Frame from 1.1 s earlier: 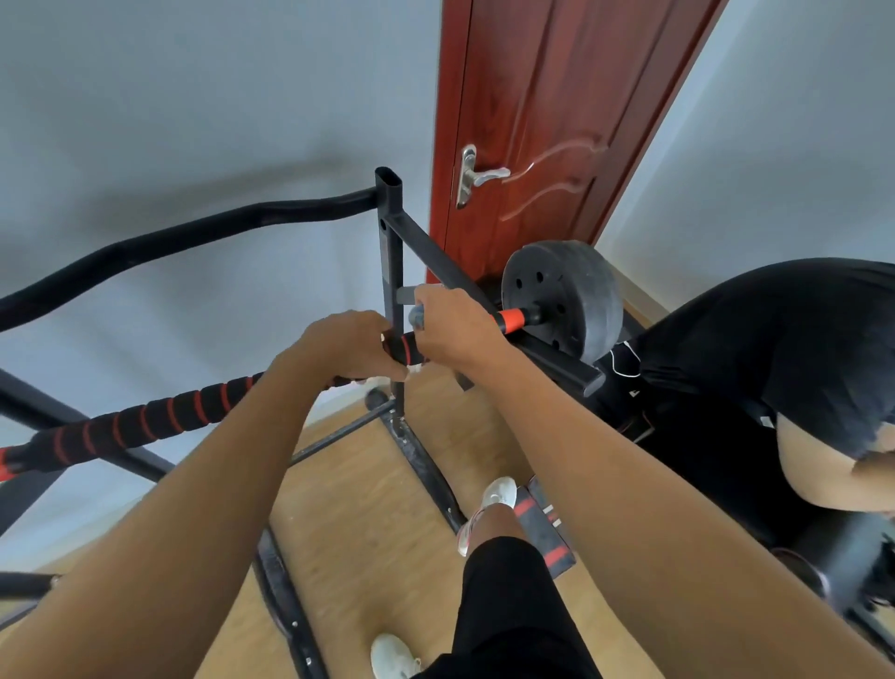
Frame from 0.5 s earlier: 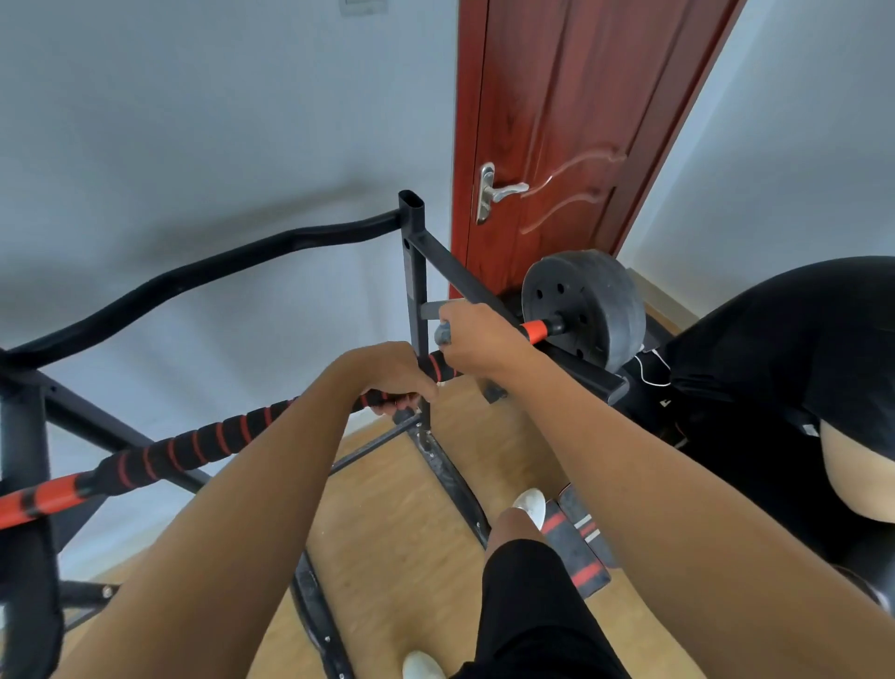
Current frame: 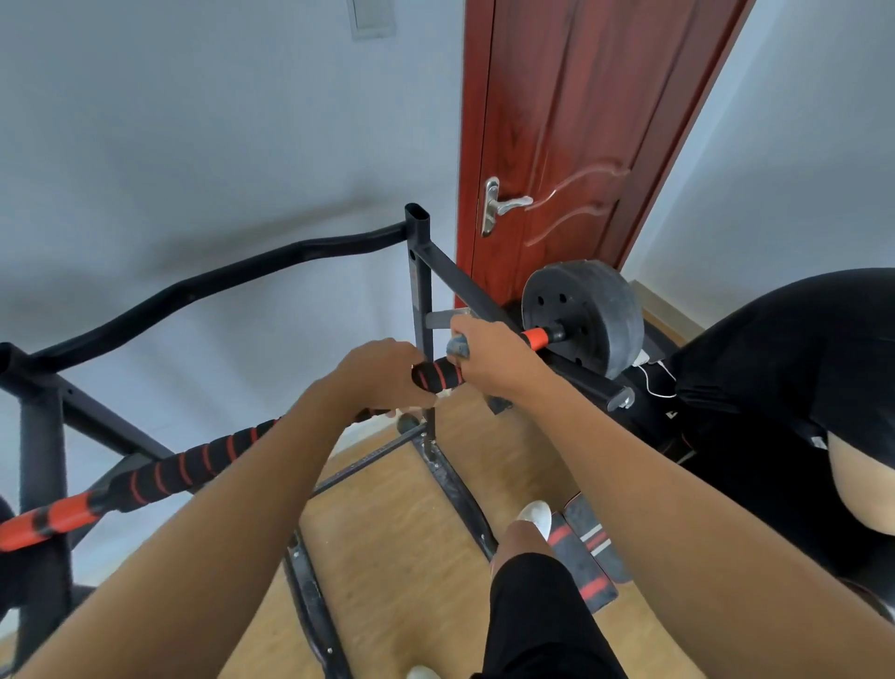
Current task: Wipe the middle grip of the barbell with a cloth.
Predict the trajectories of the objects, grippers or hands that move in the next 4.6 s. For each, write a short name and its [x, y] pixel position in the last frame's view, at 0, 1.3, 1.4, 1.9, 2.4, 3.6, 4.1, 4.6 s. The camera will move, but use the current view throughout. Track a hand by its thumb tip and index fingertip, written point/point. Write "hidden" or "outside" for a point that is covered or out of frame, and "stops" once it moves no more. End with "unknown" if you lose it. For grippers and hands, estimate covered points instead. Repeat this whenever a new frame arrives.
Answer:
barbell with black and red grip: [343, 403] [343, 430] [348, 431] [333, 441] [318, 444] [278, 301] stops
blue-grey patterned cloth: [457, 346] [451, 346] [446, 345] [467, 341] [434, 398] [353, 273] [319, 267] [262, 283]
left hand: [434, 395]/[417, 385] [415, 401]/[388, 393] [416, 407]/[390, 392] [289, 480]/[283, 430] [201, 546]/[204, 477] [171, 363]/[186, 332] [268, 296]/[260, 267] [257, 296]/[245, 254]
right hand: [469, 354]/[465, 349] [460, 352]/[458, 342] [458, 348]/[453, 338] [450, 338]/[454, 333] [443, 412]/[416, 373] [354, 280]/[342, 258] [316, 235]/[308, 262] [250, 275]/[254, 268]

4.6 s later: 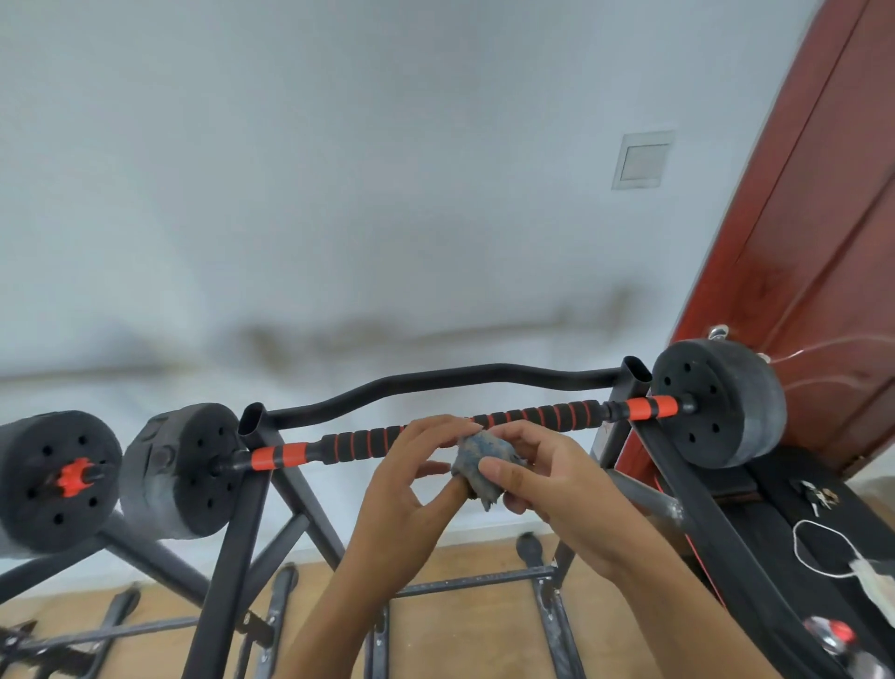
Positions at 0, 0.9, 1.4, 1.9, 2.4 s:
blue-grey patterned cloth: [484, 463] [432, 475] [477, 462] [468, 432] [462, 439]
left hand: [472, 470]/[478, 429] [402, 416]/[420, 422] [502, 488]/[486, 476] [468, 464]/[480, 470] [452, 470]/[458, 475]
right hand: [479, 459]/[479, 440] [462, 440]/[464, 450] [465, 388]/[467, 394] [461, 377]/[464, 383] [460, 384]/[461, 387]

